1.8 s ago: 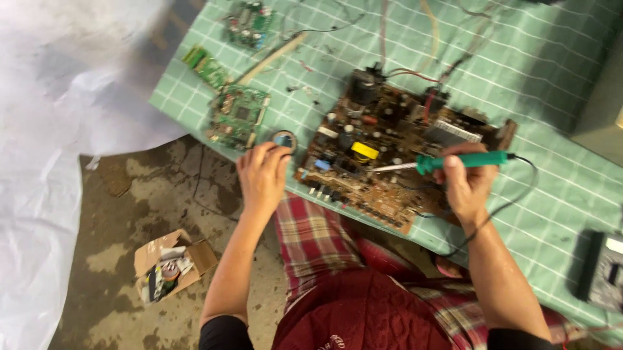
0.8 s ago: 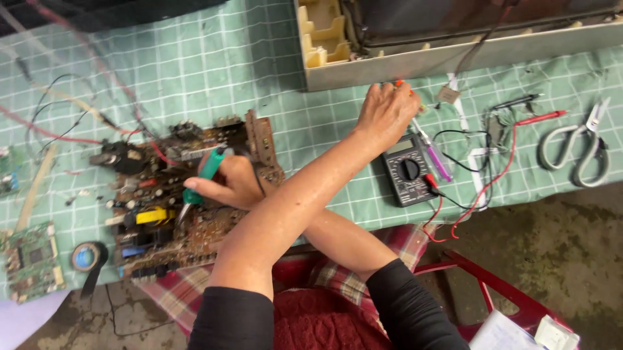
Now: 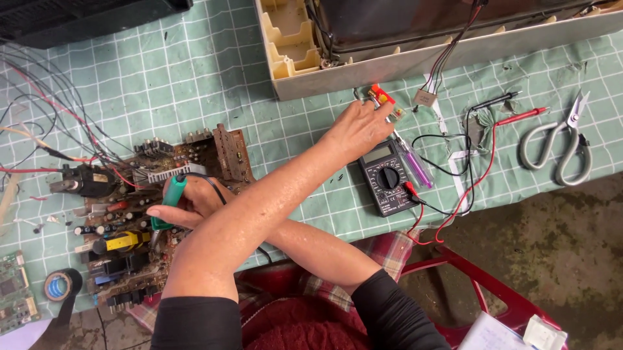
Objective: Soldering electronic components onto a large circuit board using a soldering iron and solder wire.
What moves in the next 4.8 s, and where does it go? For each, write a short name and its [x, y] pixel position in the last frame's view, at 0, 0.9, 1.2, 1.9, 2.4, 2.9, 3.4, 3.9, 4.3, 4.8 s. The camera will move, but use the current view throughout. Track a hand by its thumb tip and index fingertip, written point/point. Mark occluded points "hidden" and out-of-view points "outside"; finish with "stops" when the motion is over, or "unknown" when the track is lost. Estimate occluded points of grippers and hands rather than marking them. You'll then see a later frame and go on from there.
green soldering iron: [170, 199] [204, 204] [215, 195] [215, 201] [213, 206] [212, 204] [215, 203] [215, 205] [208, 217] [212, 220]
small purple screwdriver with red collar: hidden [119, 268] [118, 291] [128, 300] [135, 297] [132, 306] [132, 303] [134, 304] [144, 296] [146, 290]
left hand: [373, 125]/[377, 134] [119, 271]/[119, 252] [115, 295]/[115, 283] [125, 307]/[125, 300] [134, 303]/[130, 299] [128, 315]/[123, 313] [128, 311]/[125, 308] [131, 315]/[125, 313] [145, 302]/[140, 301] [148, 293]/[139, 293]
right hand: [195, 187]/[202, 181] [200, 203]/[200, 202] [210, 191]/[212, 188] [209, 197]/[211, 194] [208, 206]/[208, 201] [205, 202]/[213, 195] [208, 199]/[216, 196] [206, 202]/[215, 200] [201, 217]/[205, 211] [202, 219]/[205, 213]

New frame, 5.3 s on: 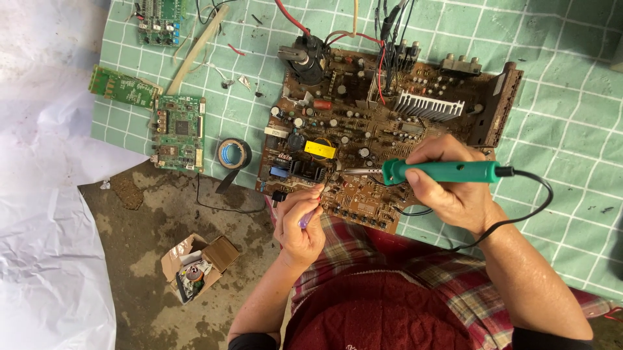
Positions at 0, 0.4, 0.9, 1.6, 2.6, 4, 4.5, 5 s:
green soldering iron: [422, 172] [425, 166] [397, 198] [375, 250] [385, 240] [346, 278] [329, 279] [330, 276]
small purple screwdriver with red collar: [313, 206] [294, 211] [273, 211] [283, 219] [267, 203] [274, 217] stops
left hand: [317, 207]/[315, 202] [292, 216]/[294, 210] [271, 216]/[271, 211] [285, 223]/[283, 220] [262, 210]/[263, 204] [271, 227]/[275, 218] [274, 229]/[277, 219] [275, 233]/[276, 223]
right hand: [412, 166]/[409, 160] [414, 164]/[411, 156] [387, 200]/[383, 188] [364, 257]/[362, 250] [373, 245]/[374, 232] [339, 275]/[342, 265] [321, 276]/[325, 269] [322, 274]/[325, 267]

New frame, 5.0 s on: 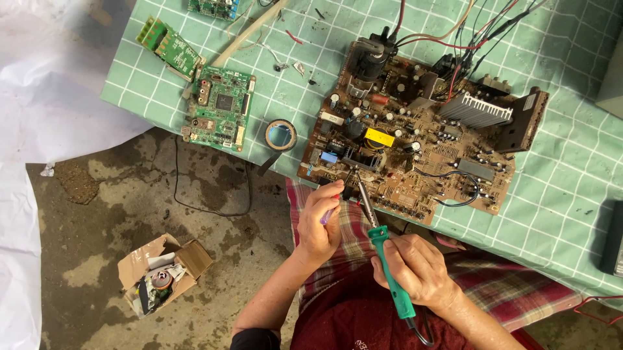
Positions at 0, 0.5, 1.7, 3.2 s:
green soldering iron: [386, 258] [380, 260] [444, 265] [461, 250]
small purple screwdriver with red collar: [336, 198] [339, 201] [352, 208] [358, 197]
left hand: [336, 212]/[337, 203] [341, 207]/[341, 200] [350, 215]/[353, 208] [356, 203]/[356, 198]
right hand: [374, 257]/[385, 248] [364, 256]/[379, 246] [435, 259]/[442, 250] [450, 247]/[453, 235]

